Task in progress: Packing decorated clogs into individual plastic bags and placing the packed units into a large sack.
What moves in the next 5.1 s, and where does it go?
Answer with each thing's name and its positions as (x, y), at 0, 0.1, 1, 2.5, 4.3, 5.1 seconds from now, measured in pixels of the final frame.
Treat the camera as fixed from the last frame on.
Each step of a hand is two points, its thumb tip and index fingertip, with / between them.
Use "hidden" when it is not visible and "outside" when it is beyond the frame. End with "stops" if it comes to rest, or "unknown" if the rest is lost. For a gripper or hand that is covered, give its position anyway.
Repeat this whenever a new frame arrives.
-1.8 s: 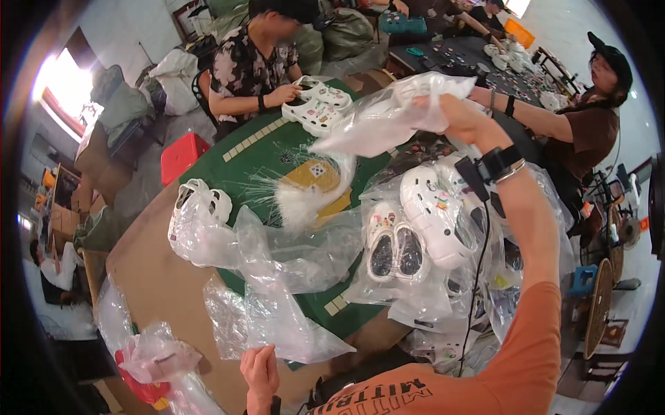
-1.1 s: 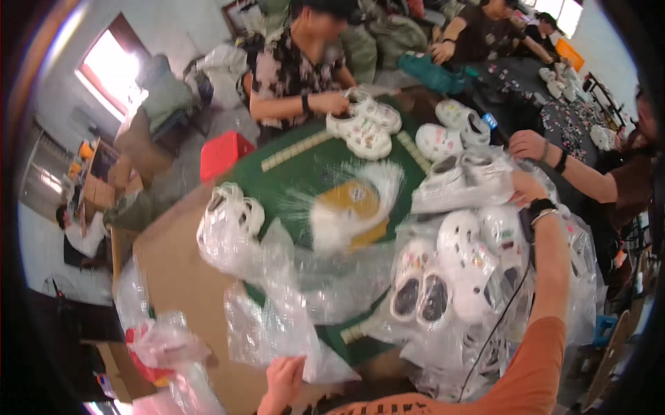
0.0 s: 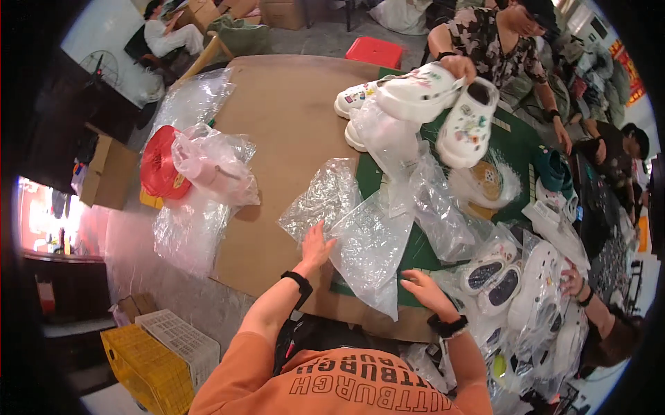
flat clear plastic bag: (371, 249) (373, 247) (298, 247) (326, 200) (298, 208) (298, 208)
clear plastic bag: (442, 213) (442, 213) (442, 213) (442, 213) (432, 239) (347, 205)
crinkled clear plastic bag: (322, 199) (322, 199) (322, 199) (358, 265) (368, 272) (368, 272)
left hand: (334, 243)/(326, 225) (336, 240)/(327, 223) (243, 255)/(243, 249) (311, 246)/(305, 242) (410, 238)/(409, 234) (326, 139)/(313, 146)
right hand: (405, 283)/(407, 273) (392, 281)/(395, 269) (349, 259)/(348, 252) (381, 259)/(403, 241) (448, 271)/(448, 270) (434, 246)/(409, 243)

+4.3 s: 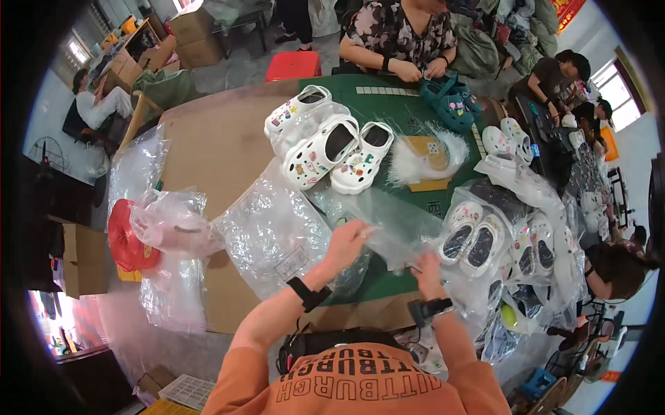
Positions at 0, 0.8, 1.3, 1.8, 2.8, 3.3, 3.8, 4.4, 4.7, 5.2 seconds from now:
pair of white clogs with charms: (340, 156) (340, 156) (340, 156) (340, 156) (340, 156) (340, 156) (343, 155) (343, 160) (378, 146) (323, 236)
clear plastic bag: (395, 226) (299, 224) (279, 235) (293, 239) (276, 228) stops
left hand: (369, 236)/(367, 232) (261, 171)/(253, 180) (276, 255)/(272, 244) (284, 258)/(272, 242) (245, 212)/(241, 194) (329, 284)/(332, 263) (309, 279)/(314, 259) (309, 278)/(313, 258) (310, 275)/(316, 257) (294, 255)/(281, 231)
right hand: (421, 250)/(421, 249) (396, 235)/(371, 239) (383, 250)/(371, 250) (405, 244)/(393, 247) (355, 230)/(348, 232) (367, 149)/(373, 139) (353, 141)/(367, 135) (363, 143)/(372, 139) (406, 136)/(410, 134) (345, 249)/(328, 253)

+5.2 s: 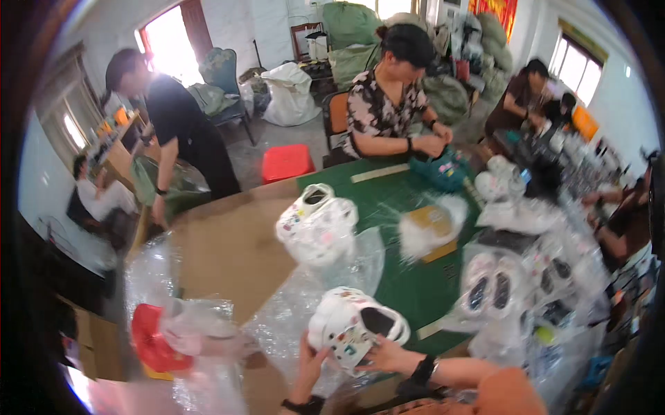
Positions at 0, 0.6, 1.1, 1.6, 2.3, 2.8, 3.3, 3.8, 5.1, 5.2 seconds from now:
pair of white clogs with charms: (353, 327) (333, 329) (336, 326) (333, 328) (335, 370) (276, 391) (273, 393) (303, 410) (310, 371) (310, 350)
clear plastic bag: (289, 327) (289, 327) (289, 327) (289, 327) (289, 327) (308, 338) (312, 340) (301, 335) (305, 342) (306, 351)
left hand: (332, 349)/(313, 330) (321, 354)/(311, 346) (331, 339)/(323, 344) (347, 341)/(329, 345) (322, 386)/(323, 373) (282, 411)/(269, 408) (269, 411)/(265, 409) outside/(293, 413) (302, 337)/(298, 328) (306, 380)/(299, 373)
right hand: (376, 333)/(360, 340) (408, 297)/(402, 293) (384, 326)/(380, 316) (370, 349)/(372, 341) (393, 353)/(391, 348) (368, 385)/(365, 380) (366, 375)/(356, 364) (340, 355)/(325, 342) (329, 402)/(299, 402) (347, 412)/(315, 411)

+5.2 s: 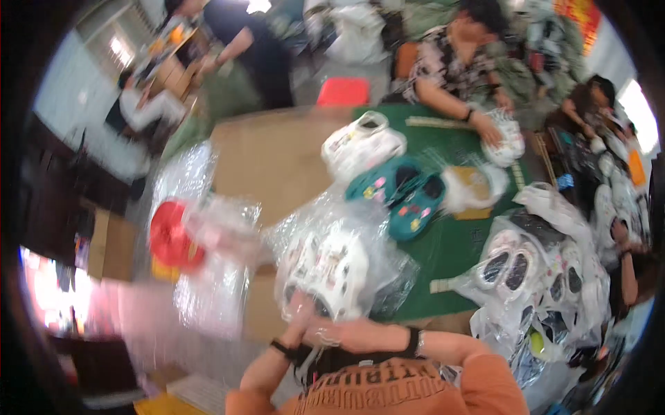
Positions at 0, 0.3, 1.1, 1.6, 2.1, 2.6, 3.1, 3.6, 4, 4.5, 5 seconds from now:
pair of white clogs with charms: (324, 272) (340, 274) (344, 267) (336, 267) (343, 258) (336, 265) (334, 261) (330, 263) (349, 266) (453, 266) (451, 274)
clear plastic bag: (327, 259) (328, 264) (344, 259) (341, 266) (344, 264) (335, 268) (334, 266) (330, 270) (350, 277) (456, 278) (452, 286)
left hand: (312, 300)/(307, 292) (332, 289)/(324, 286) (344, 294)/(334, 287) (354, 327)/(361, 314) (324, 289)/(326, 277) (317, 313)/(305, 298) (313, 307)/(311, 307) (307, 303)/(311, 297) (303, 311)/(316, 307) (391, 310)/(397, 304) (396, 273)/(410, 277)
right hand: (342, 339)/(313, 329) (368, 331)/(340, 321) (387, 329)/(387, 323) (387, 334)/(387, 329) (369, 301)/(385, 290) (356, 304)/(367, 303) (350, 312)/(344, 307) (342, 313)/(337, 312) (364, 332)/(359, 335) (458, 331)/(447, 323) (461, 323)/(448, 314)

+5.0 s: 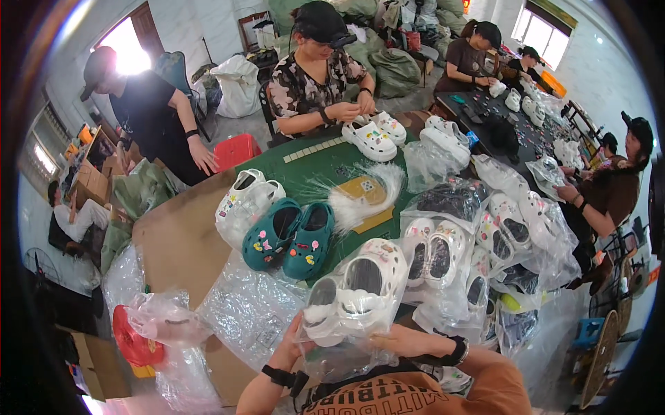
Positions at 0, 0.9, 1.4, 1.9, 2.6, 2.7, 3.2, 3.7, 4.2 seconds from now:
pair of white clogs with charms: (355, 293) (441, 204) (460, 136) (475, 157) (479, 162) stops
clear plastic bag: (353, 306) (436, 215) (460, 140) (476, 160) stops
clear plastic bag: (428, 164) (428, 164) (428, 164) (428, 164) (428, 156) (423, 148) (314, 286) (279, 325) (263, 311)
left hand: (304, 310)/(324, 308) (315, 349)/(316, 346) (311, 349)/(310, 346) (314, 352)/(311, 352) (309, 350)/(308, 348) (311, 347)/(311, 342) (273, 279)/(290, 270) (228, 329)/(237, 320) (226, 332)/(214, 317)
right hand: (371, 341)/(359, 334) (469, 209)/(461, 222) (481, 134)/(481, 143) (487, 170)/(487, 173) (424, 179)/(423, 176) (424, 164)/(422, 164) (352, 354)/(347, 351) (315, 308)/(315, 295) (310, 315)/(312, 311)

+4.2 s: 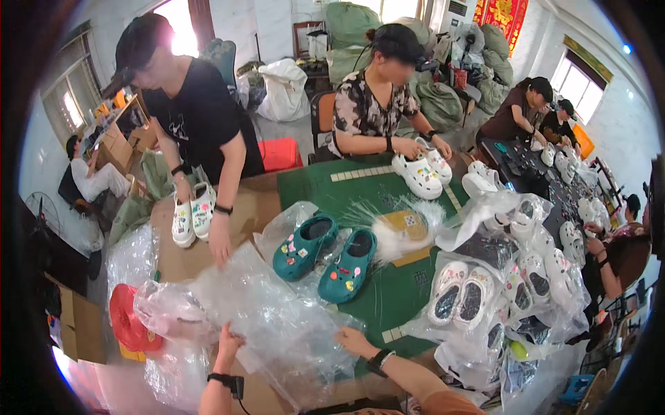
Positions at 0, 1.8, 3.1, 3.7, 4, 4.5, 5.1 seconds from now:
clear plastic bag: (286, 327) (294, 318) (311, 343) (329, 347) stops
pair of teal clogs with charms: (325, 257) (325, 257) (325, 257) (325, 257) (335, 257) (328, 254) (279, 312)
left hand: (239, 340)/(228, 322) (310, 366)/(314, 355) (285, 387)/(293, 382) (317, 247)/(319, 228) (335, 246)/(336, 232) (332, 242)/(331, 229) (285, 325)/(289, 324)
right hand: (333, 338)/(335, 334) (346, 332)/(351, 321) (359, 359)/(364, 358) (370, 361)/(354, 349) (370, 355)/(356, 343) (370, 355)/(356, 344) (372, 350)/(358, 338)

